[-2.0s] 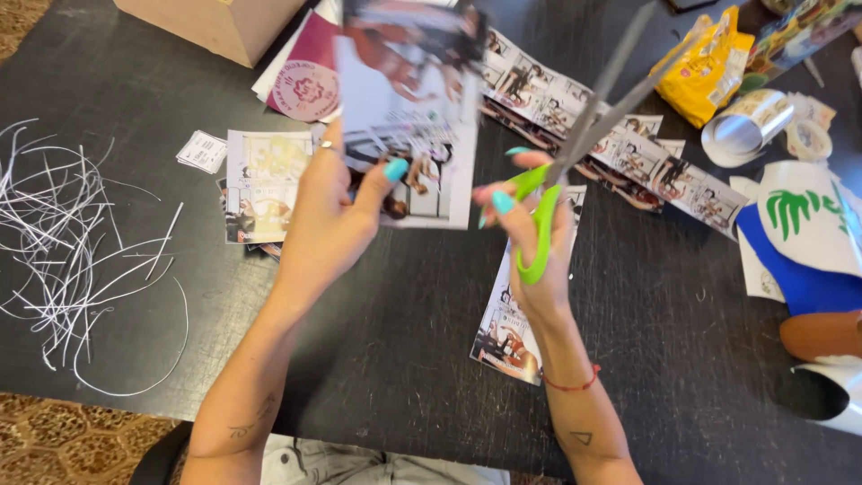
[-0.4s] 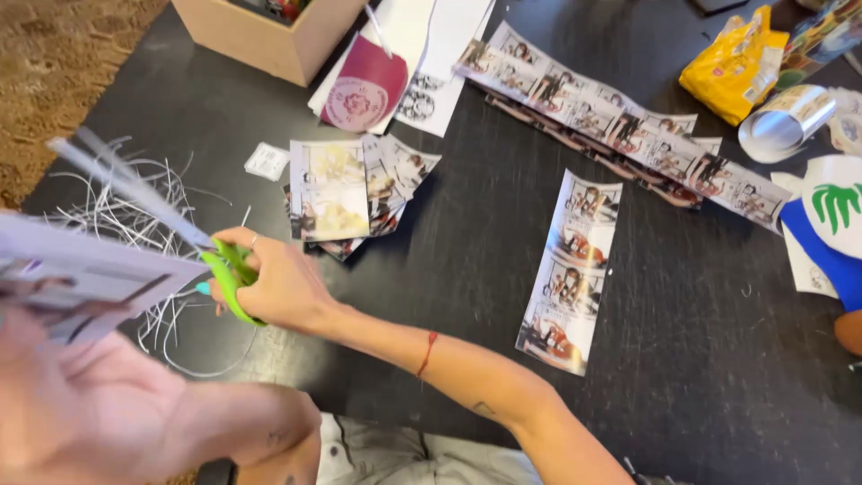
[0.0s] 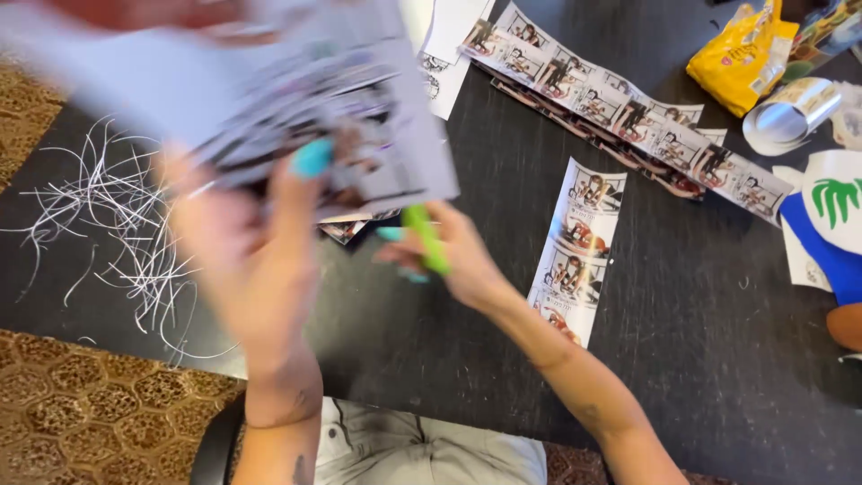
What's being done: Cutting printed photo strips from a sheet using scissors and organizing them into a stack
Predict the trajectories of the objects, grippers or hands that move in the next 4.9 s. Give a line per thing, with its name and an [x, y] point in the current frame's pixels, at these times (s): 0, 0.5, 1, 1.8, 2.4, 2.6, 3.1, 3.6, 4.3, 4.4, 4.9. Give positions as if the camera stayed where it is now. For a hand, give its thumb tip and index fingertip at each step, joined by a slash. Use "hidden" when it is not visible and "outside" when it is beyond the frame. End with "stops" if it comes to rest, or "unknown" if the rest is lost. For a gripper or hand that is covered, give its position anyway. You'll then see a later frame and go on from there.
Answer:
green-handled scissors: [423, 232] [547, 205] [556, 210] [559, 206] [553, 208] [552, 207] [557, 204] [559, 212] [598, 178] [638, 173] [671, 165]
single printed photo card: [269, 88] [494, 107] [512, 121] [507, 119] [507, 120] [505, 120] [505, 118] [513, 127] [512, 121] [555, 160] [544, 206]
left hand: [308, 143]/[244, 108] [485, 152]/[466, 92] [492, 167]/[485, 130] [483, 167]/[478, 135] [480, 168]/[478, 139] [476, 168]/[475, 137] [480, 164]/[475, 134] [480, 176]/[474, 155] [496, 171]/[488, 142] [509, 204]/[514, 168] [517, 199]/[535, 188]
right hand: [394, 237]/[410, 230] [517, 241]/[511, 217] [519, 233]/[519, 204] [514, 237]/[512, 201] [514, 237]/[514, 212] [514, 233]/[513, 210] [513, 234]/[512, 202] [517, 239]/[517, 212] [555, 218]/[559, 182] [594, 202]/[617, 164] [600, 185]/[638, 165]

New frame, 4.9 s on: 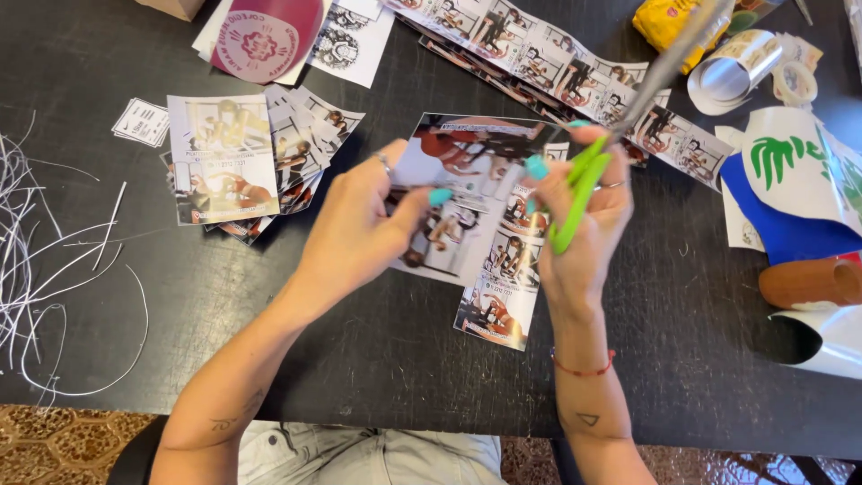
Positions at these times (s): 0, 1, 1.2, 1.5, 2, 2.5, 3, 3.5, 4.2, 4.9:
green-handled scissors: [609, 139] [480, 192] [479, 196] [480, 208] [468, 199] [470, 211] [469, 249] [467, 254] [479, 270] [478, 271]
single printed photo card: [465, 195] [390, 121] [392, 121] [388, 119] [367, 110] [365, 109] [362, 114] [364, 117] [412, 142] [411, 144]
left hand: [431, 188]/[453, 173] [386, 133]/[354, 77] [384, 132]/[352, 77] [377, 133]/[344, 75] [355, 121]/[320, 66] [354, 127]/[314, 57] [356, 126]/[311, 59] [347, 127]/[305, 66] [380, 156]/[366, 110] [379, 158]/[365, 112]
right hand: [531, 165]/[573, 140] [436, 238]/[441, 201] [437, 232]/[441, 205] [436, 230]/[441, 197] [438, 232]/[430, 208] [437, 231]/[433, 204] [431, 230]/[438, 217] [430, 231]/[441, 217] [444, 218]/[447, 197] [444, 220]/[449, 202]

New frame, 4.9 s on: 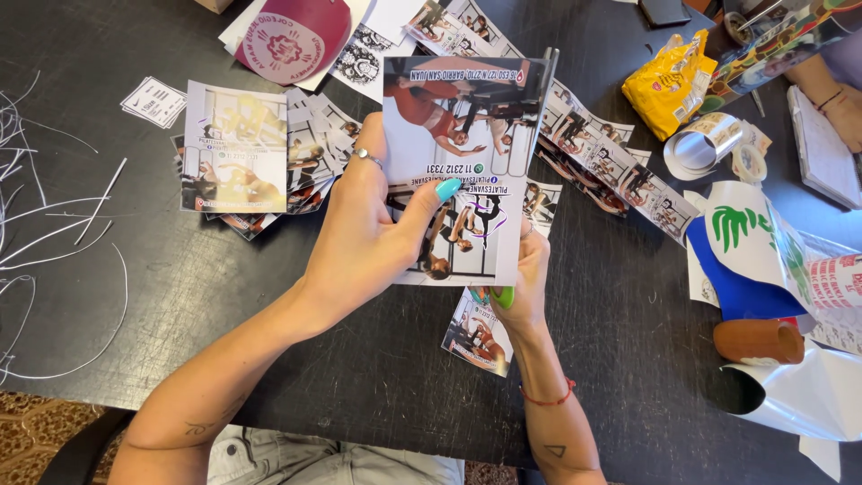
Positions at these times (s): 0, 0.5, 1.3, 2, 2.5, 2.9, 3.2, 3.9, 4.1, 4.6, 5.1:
green-handled scissors: [504, 294] [463, 232] [89, 353] [140, 380] [430, 342] [592, 318] [640, 308] [608, 334] stops
single printed photo card: [461, 168] [347, 125] outside outside [58, 174] [270, 159] [272, 164] hidden hidden hidden hidden
stack of cut photo cards: [256, 154] [256, 154] [256, 154] [256, 154] [256, 154] [256, 154] [256, 154] [323, 185] [333, 186] [397, 215] [408, 202]
left hand: [444, 177]/[436, 134] [324, 136]/[255, 34] outside outside outside/[45, 156] [264, 133]/[322, 120] [243, 154]/[188, 169] [302, 188]/[274, 150] [315, 186]/[284, 134] [379, 214]/[341, 174] [388, 197]/[363, 162]
right hand: [467, 243]/[474, 227] [431, 267]/[437, 244] outside outside [392, 482]/[357, 423] [597, 402]/[591, 331] [657, 359]/[652, 314] [536, 378]/[540, 331] [400, 379]/[435, 297] [441, 243]/[449, 217] [457, 227]/[458, 210]

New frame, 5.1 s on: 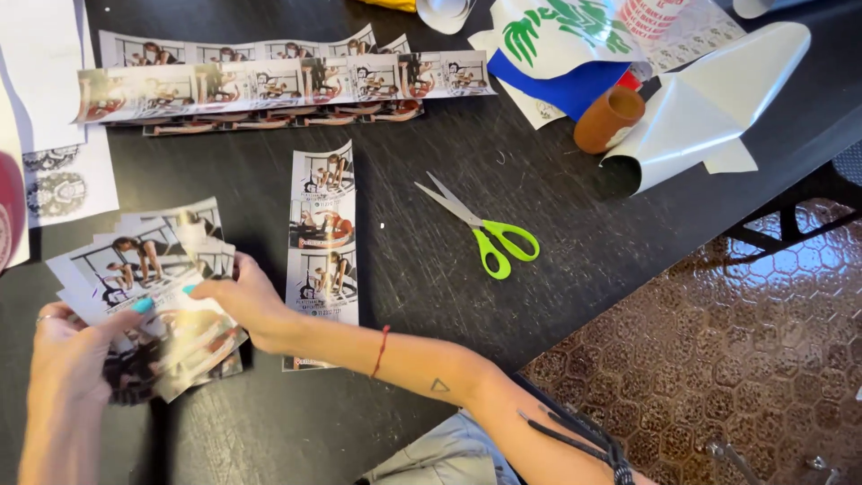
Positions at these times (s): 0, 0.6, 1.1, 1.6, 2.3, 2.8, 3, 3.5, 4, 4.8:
stack of cut photo cards: [155, 303] [126, 309] [128, 315] [128, 321] [127, 325] [136, 325] [115, 317] [54, 355] [75, 348] [92, 349]
left hand: [143, 309]/[92, 299] [120, 326]/[65, 326] [122, 326]/[70, 323] [118, 334]/[71, 323] [117, 334]/[70, 323] [120, 332]/[80, 323] [103, 328]/[23, 321] [49, 378]/[14, 376] [57, 367]/outside [8, 379]/[21, 364]
right hand: [195, 296]/[214, 265] [155, 317]/[148, 284] [147, 319]/[147, 282] [159, 324]/[160, 309] [153, 330]/[150, 299] [162, 336]/[174, 295] [153, 319]/[165, 273] [110, 333]/[75, 305] [111, 339]/[65, 274] [112, 278]/[90, 277]

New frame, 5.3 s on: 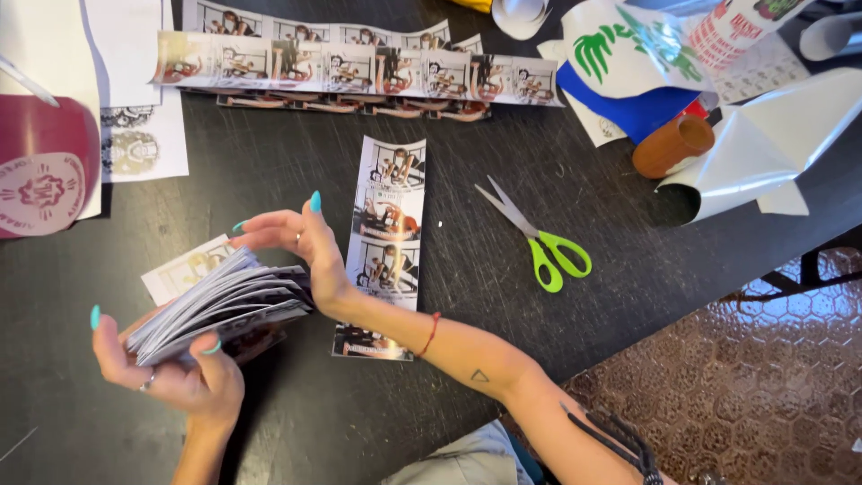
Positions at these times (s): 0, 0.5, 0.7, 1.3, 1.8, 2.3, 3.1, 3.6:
stack of cut photo cards: [220, 310] [230, 298] [228, 292] [257, 323] [234, 319] [229, 304] [229, 293] [225, 285]
left hand: [203, 344]/[103, 326] [232, 325]/[171, 321] [225, 315]/[173, 323] [247, 333]/[245, 318] [231, 335]/[160, 326] [241, 330]/[164, 310] [228, 314]/[223, 305] [237, 306]/[186, 300]
right hand: [313, 200]/[244, 232] [273, 213]/[230, 262] [291, 201]/[238, 251] [323, 217]/[267, 283] [309, 216]/[234, 254] [296, 226]/[230, 216] [284, 230]/[218, 234] [288, 213]/[231, 252]

